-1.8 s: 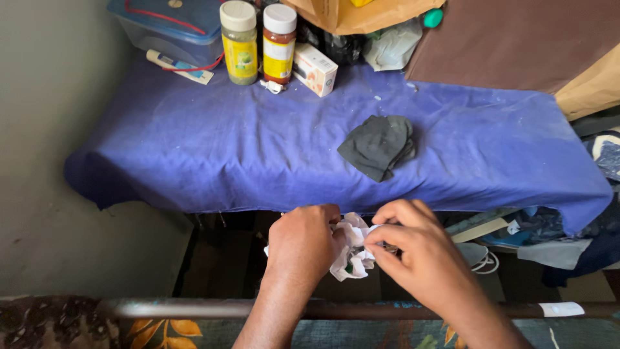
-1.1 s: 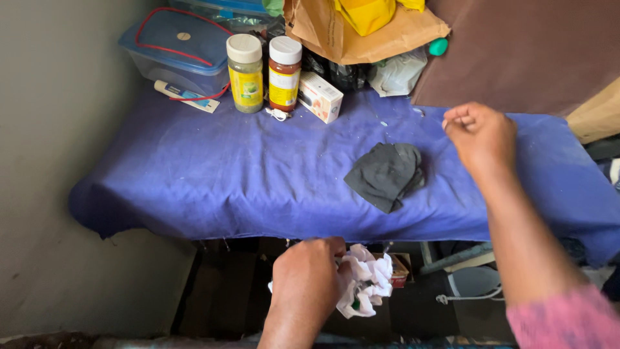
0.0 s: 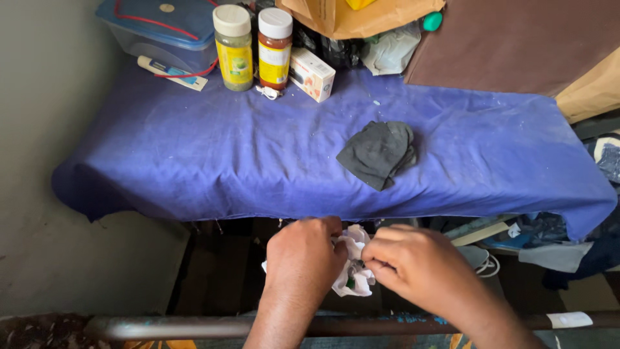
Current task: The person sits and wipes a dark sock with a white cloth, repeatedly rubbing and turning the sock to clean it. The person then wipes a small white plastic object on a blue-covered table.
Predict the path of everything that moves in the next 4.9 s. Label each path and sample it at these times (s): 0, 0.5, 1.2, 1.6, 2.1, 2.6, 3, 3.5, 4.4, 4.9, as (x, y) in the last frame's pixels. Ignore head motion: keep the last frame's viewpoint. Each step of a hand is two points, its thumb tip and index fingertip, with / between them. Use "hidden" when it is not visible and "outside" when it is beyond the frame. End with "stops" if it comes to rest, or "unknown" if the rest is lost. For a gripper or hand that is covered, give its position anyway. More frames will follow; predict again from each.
dark sock: (376, 153) (376, 153) (376, 153) (376, 153) (376, 153) (376, 153) (376, 153) (380, 143) (435, 143) (438, 142)
tiny pale scrap: (376, 103) (376, 103) (376, 105) (384, 113) (380, 213) hidden hidden hidden hidden hidden
right hand: (368, 267)/(371, 259) (411, 130)/(408, 128) (378, 105)/(382, 102) (397, 114)/(390, 117) (393, 215)/(395, 211) (378, 266)/(378, 259) (396, 181)/(398, 163) (396, 165)/(398, 146) (449, 157)/(451, 144) (379, 133)/(381, 130)

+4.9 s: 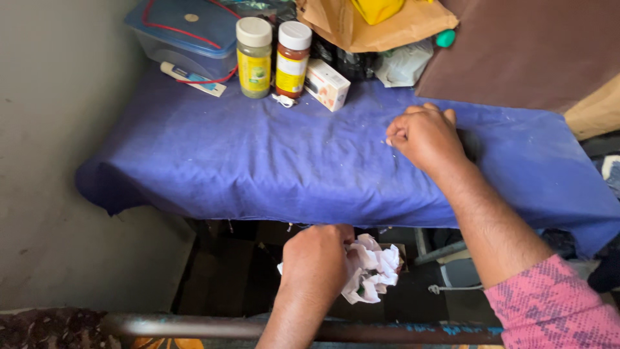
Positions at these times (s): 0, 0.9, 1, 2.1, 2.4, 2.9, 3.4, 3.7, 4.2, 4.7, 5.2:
crumpled white paper: (370, 268) (367, 269) (368, 269) (367, 273) (369, 274) (375, 273) (463, 346) outside outside outside outside
left hand: (348, 249)/(347, 244) (349, 250)/(347, 247) (348, 249)/(346, 246) (352, 250)/(351, 245) (353, 252)/(352, 246) (354, 249)/(354, 248) (443, 313)/(445, 292) outside/(501, 325) outside outside outside
right hand: (388, 141)/(390, 139) (393, 157)/(395, 158) (394, 158)/(396, 159) (386, 280)/(387, 274) (385, 276)/(387, 270) (391, 291)/(384, 247) outside/(463, 317) outside outside outside outside

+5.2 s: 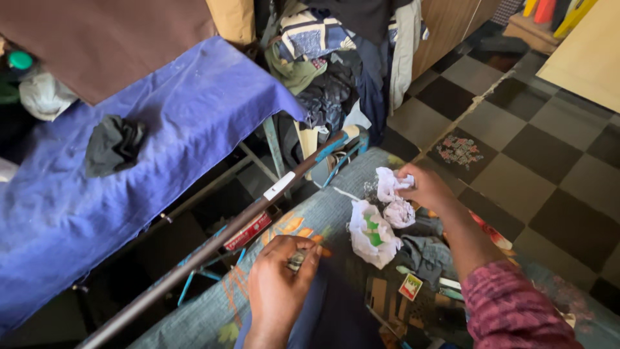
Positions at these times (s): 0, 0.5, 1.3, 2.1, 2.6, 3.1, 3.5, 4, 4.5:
crumpled white paper: (392, 184) (408, 190) stops
white striped cloth: (296, 259) (244, 257) (74, 317) (75, 276) (148, 214) (148, 209) (151, 211) (149, 208) (150, 206)
dark sock: (113, 145) (113, 145) (113, 145) (113, 145) (113, 145) (87, 138) (45, 104) (16, 83) hidden
dark sock: hidden hidden hidden hidden hidden hidden hidden (70, 118) (68, 139)
left hand: (317, 250)/(314, 249) (265, 245)/(259, 242) (9, 308)/(47, 277) (5, 316)/(31, 272) (83, 170)/(85, 171) (45, 116)/(46, 117) outside outside unknown
right hand: (397, 194)/(401, 178) (421, 176)/(423, 164) (111, 312)/(106, 298) (89, 282)/(66, 270) (151, 232)/(144, 207) (148, 228)/(148, 200) (152, 229)/(150, 200) (153, 226)/(148, 197) (153, 223)/(149, 194)

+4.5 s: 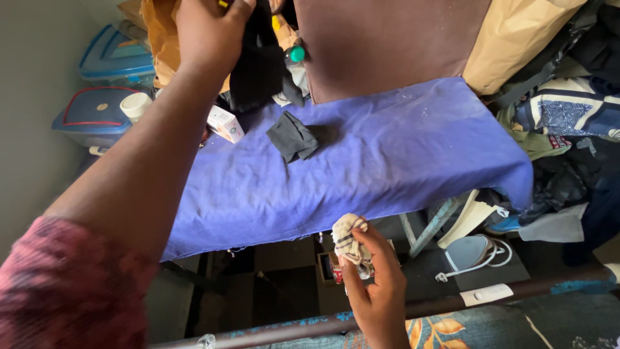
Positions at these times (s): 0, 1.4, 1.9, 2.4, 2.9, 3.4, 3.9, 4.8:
white striped cloth: (352, 241) (411, 297) (384, 307) (475, 299) (450, 306) outside outside outside
dark sock: hidden outside outside (356, 327) (326, 316) (285, 334) (284, 347) (273, 345)
right hand: (347, 259)/(356, 231) (441, 306)/(418, 278) (409, 327)/(406, 277) (506, 316)/(491, 278) (474, 323)/(460, 280) outside/(330, 341) outside outside

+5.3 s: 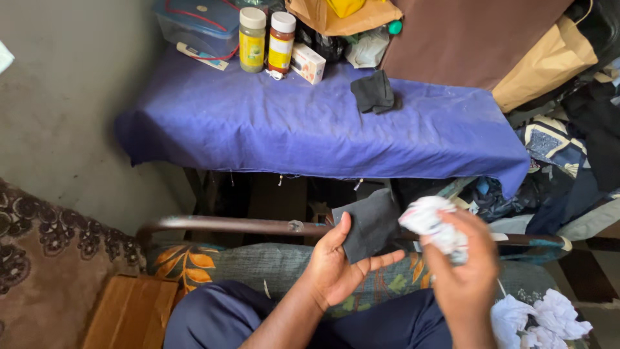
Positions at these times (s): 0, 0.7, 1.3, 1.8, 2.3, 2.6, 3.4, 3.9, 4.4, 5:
white striped cloth: (434, 225) (437, 227) (497, 201) (423, 232) (445, 231) (459, 234) (433, 247) (426, 238) (391, 264) (394, 268)
dark sock: (369, 224) (372, 221) (423, 223) (389, 247) (397, 254) (389, 258) (386, 242) (380, 228) (370, 221) (366, 238)
left hand: (345, 214)/(386, 211) (339, 214)/(380, 203) (333, 234)/(410, 238) (382, 256)/(392, 238) (387, 257)/(398, 239) (378, 247)/(385, 208) (380, 241)/(384, 235) (352, 216)/(353, 226) (350, 216)/(352, 224) (347, 211)/(342, 192)
right hand: (423, 239)/(435, 215) (451, 233)/(444, 208) (510, 210)/(503, 188) (428, 247)/(446, 218) (450, 246)/(464, 220) (474, 246)/(473, 215) (450, 258)/(451, 230) (441, 246)/(445, 215) (399, 273)/(401, 245) (397, 276)/(401, 250)

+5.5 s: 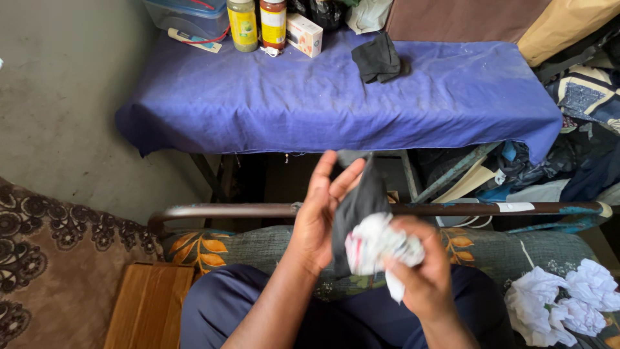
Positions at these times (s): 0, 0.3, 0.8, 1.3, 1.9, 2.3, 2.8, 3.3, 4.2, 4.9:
white striped cloth: (383, 248) (430, 193) (402, 227) (404, 209) (424, 174) (449, 213) (436, 207) (401, 222) (420, 208) (423, 191)
dark sock: (359, 202) (379, 202) (373, 193) (385, 237) (396, 230) (384, 225) (388, 217) (362, 190) (380, 227) (389, 232)
left hand: (326, 185)/(334, 161) (341, 187)/(366, 196) (357, 194)/(375, 170) (368, 210)/(394, 189) (367, 210)/(404, 192) (357, 203)/(394, 194) (366, 219)/(390, 199) (355, 197)/(362, 188) (368, 206)/(382, 202) (372, 213)/(374, 226)
right hand: (390, 255)/(399, 221) (435, 204)/(453, 175) (405, 237)/(422, 210) (403, 218)/(404, 197) (427, 192)/(419, 166) (463, 204)/(451, 180) (453, 206)/(447, 179) (393, 237)/(397, 212) (423, 222)/(418, 193) (425, 211)/(409, 181)

